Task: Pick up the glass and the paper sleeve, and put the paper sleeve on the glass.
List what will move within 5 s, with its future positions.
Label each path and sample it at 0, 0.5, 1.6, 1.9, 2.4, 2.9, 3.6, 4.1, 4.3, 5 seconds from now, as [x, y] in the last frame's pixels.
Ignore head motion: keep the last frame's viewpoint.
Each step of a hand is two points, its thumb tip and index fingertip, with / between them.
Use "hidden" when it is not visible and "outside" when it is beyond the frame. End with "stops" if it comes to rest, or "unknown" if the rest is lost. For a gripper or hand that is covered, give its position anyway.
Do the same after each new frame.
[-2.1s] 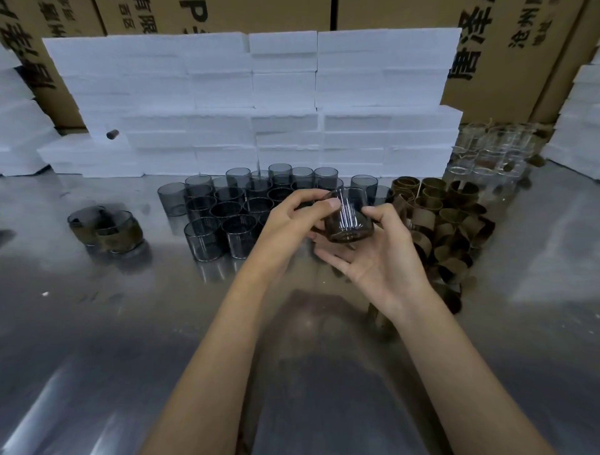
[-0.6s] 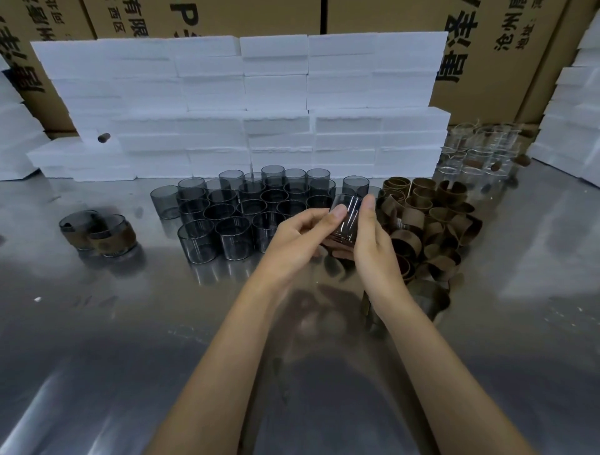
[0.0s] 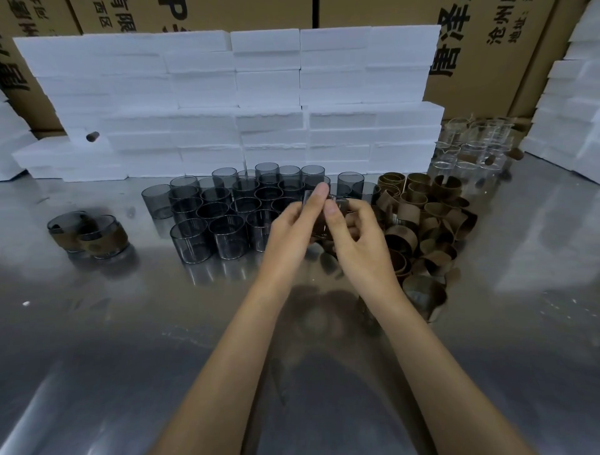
smoky gray glass: [326, 218] [332, 221] [334, 206] [342, 207] [329, 216] [350, 207] [309, 206] [329, 221] [330, 217] [297, 212]
left hand: [325, 185]/[335, 205] [320, 191]/[320, 203] [339, 206]/[326, 185] [351, 226]/[336, 188] [310, 197]/[324, 191] [337, 220]/[344, 180] [288, 189]/[302, 176] [318, 197]/[336, 210] [329, 201]/[323, 193] [297, 204]/[290, 193]
right hand: [326, 205]/[328, 203] [355, 198]/[322, 213] [357, 197]/[332, 206] [365, 200]/[342, 205] [353, 206]/[333, 208] [370, 202]/[347, 204] [323, 209]/[324, 223] [326, 207]/[357, 239] [364, 199]/[352, 228] [339, 248]/[349, 243]

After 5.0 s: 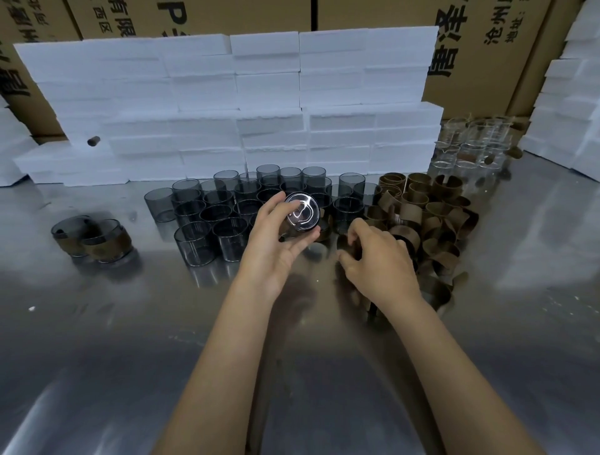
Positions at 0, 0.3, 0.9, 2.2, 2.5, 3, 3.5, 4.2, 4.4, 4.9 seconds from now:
smoky gray glass: [300, 214] [311, 219] [347, 239] [348, 233] [354, 232] [333, 238] [346, 259] [348, 262] [350, 260] [357, 260]
brown paper sleeve: [349, 246] [351, 226] [361, 236] [348, 242] [351, 241] [333, 240] [346, 253] [349, 255] [350, 256] [357, 259]
left hand: [300, 205]/[293, 195] [305, 199]/[308, 203] [359, 220]/[353, 219] [350, 229]/[352, 213] [357, 221]/[355, 210] [315, 201]/[334, 226] [331, 209]/[325, 248] [333, 206]/[326, 242] [327, 201]/[331, 243] [327, 198]/[338, 245]
right hand: [342, 248]/[351, 244] [366, 215]/[357, 205] [361, 213]/[348, 203] [370, 191]/[344, 221] [381, 187]/[351, 215] [338, 203]/[327, 218] [343, 209]/[347, 237] [355, 202]/[366, 244] [358, 200]/[367, 243] [369, 196]/[381, 241]

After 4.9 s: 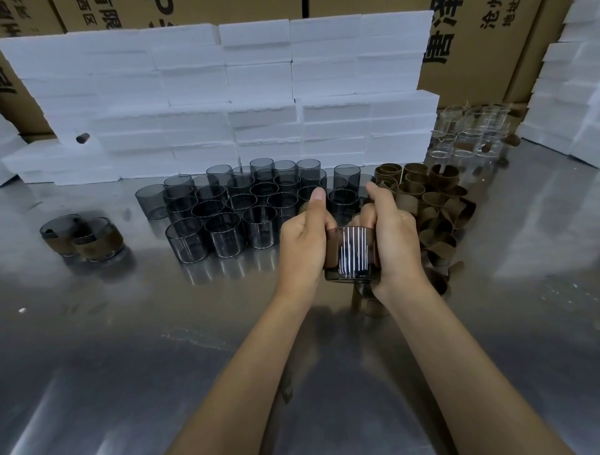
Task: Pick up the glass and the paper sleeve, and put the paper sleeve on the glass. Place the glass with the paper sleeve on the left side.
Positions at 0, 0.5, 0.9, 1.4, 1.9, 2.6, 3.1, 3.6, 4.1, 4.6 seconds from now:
smoky gray glass: [352, 253] [343, 250] [319, 238] [311, 240] [337, 220] [322, 196] [319, 192] [308, 204] [106, 204] [109, 248]
brown paper sleeve: [352, 251] [343, 249] [316, 238] [308, 240] [335, 220] [324, 197] [319, 192] [308, 204] [109, 216] [110, 256]
left hand: [321, 190]/[332, 238] [311, 180]/[323, 236] [263, 175]/[300, 224] [258, 177]/[294, 229] [313, 190]/[320, 205] [319, 194]/[313, 188] [293, 188]/[321, 190] [325, 202]/[309, 189] [147, 200]/[83, 198] [139, 243]/[78, 245]
right hand: [364, 187]/[376, 233] [338, 194]/[310, 220] [322, 198]/[294, 227] [321, 197]/[293, 225] [357, 183]/[318, 208] [355, 194]/[333, 190] [342, 203]/[329, 185] [329, 211]/[328, 191] [317, 218]/[317, 209] [320, 223]/[316, 218]

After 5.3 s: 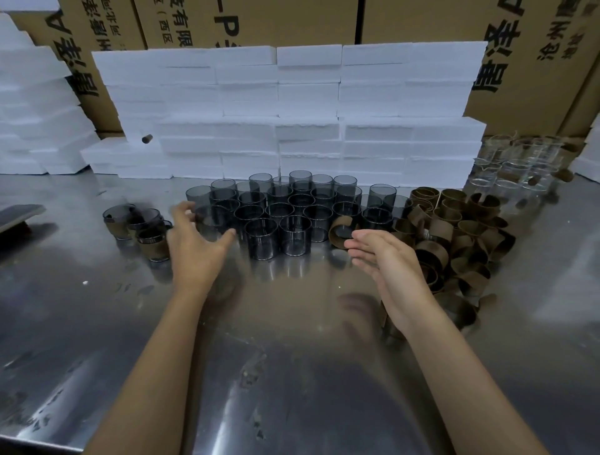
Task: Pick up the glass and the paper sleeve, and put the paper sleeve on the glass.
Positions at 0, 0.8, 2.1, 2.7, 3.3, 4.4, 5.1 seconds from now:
smoky gray glass: [228, 238] [379, 229] [366, 224] [371, 222] [372, 229] [377, 229] [363, 225]
left hand: [234, 230]/[199, 209] [383, 214]/[377, 215] [360, 201]/[380, 226] [359, 203]/[360, 214] [370, 207]/[383, 225] [392, 227]/[380, 218] [388, 235]/[361, 206]
right hand: [358, 235]/[351, 234] [388, 201]/[350, 214] [374, 202]/[353, 214] [396, 213]/[379, 204] [395, 203]/[349, 226] [400, 200]/[357, 216] [385, 214]/[365, 217]

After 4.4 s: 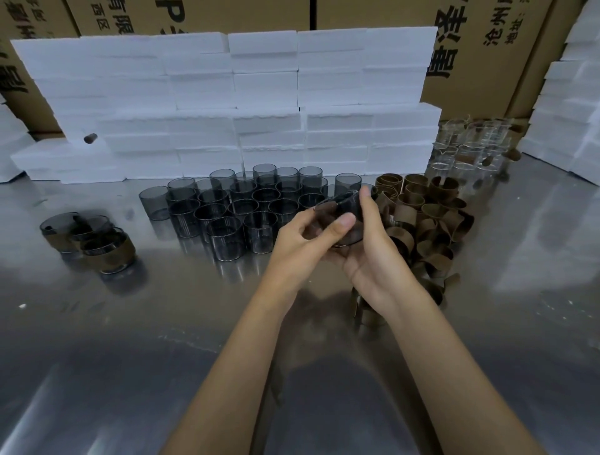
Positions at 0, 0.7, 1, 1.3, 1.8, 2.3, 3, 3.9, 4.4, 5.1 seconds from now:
smoky gray glass: [338, 220] [324, 218] [310, 226] [324, 218] [326, 217] [318, 214] [308, 211] [306, 223] [304, 223] [335, 229]
brown paper sleeve: hidden hidden hidden hidden hidden hidden hidden [352, 209] [324, 214] [350, 229]
left hand: [354, 217]/[343, 209] [351, 226]/[323, 197] [305, 200]/[310, 206] [300, 215]/[308, 192] [343, 223]/[326, 185] [293, 198]/[309, 189] [305, 201]/[299, 189] [305, 207]/[298, 198] [324, 209]/[305, 197] [352, 229]/[342, 202]
right hand: [361, 188]/[319, 209] [347, 204]/[328, 209] [331, 215]/[316, 221] [345, 209]/[326, 215] [344, 207]/[330, 214] [305, 220]/[317, 204] [390, 193]/[369, 198] [364, 211]/[374, 196] [324, 217]/[328, 212] [360, 182]/[334, 198]

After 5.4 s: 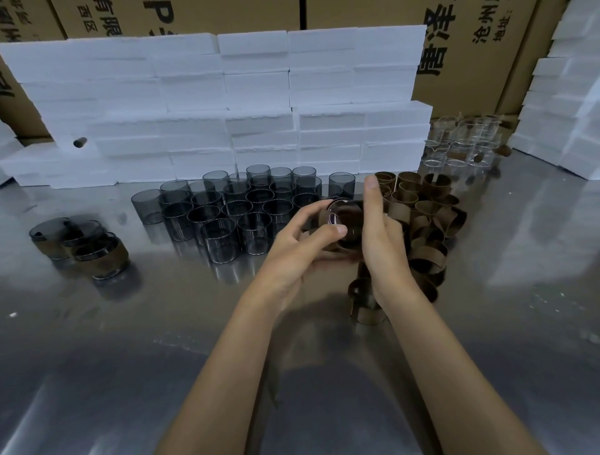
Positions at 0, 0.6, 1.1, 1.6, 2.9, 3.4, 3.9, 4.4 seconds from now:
smoky gray glass: [339, 226] [326, 230] [324, 260] [332, 271] [345, 242] [347, 225] [308, 211] [224, 205]
brown paper sleeve: [339, 232] [326, 232] [324, 258] [332, 266] [342, 243] [348, 225] [309, 211] [224, 214]
left hand: [343, 232]/[338, 205] [297, 194]/[319, 218] [316, 206]/[323, 231] [325, 215]/[330, 240] [289, 206]/[314, 213] [366, 231]/[341, 194] [306, 209]/[297, 202] [255, 204]/[207, 191]
right hand: [369, 177]/[329, 213] [357, 191]/[332, 206] [324, 217]/[322, 234] [325, 213]/[319, 228] [350, 218]/[323, 221] [364, 192]/[334, 204] [341, 213]/[329, 197] [344, 210]/[333, 212]

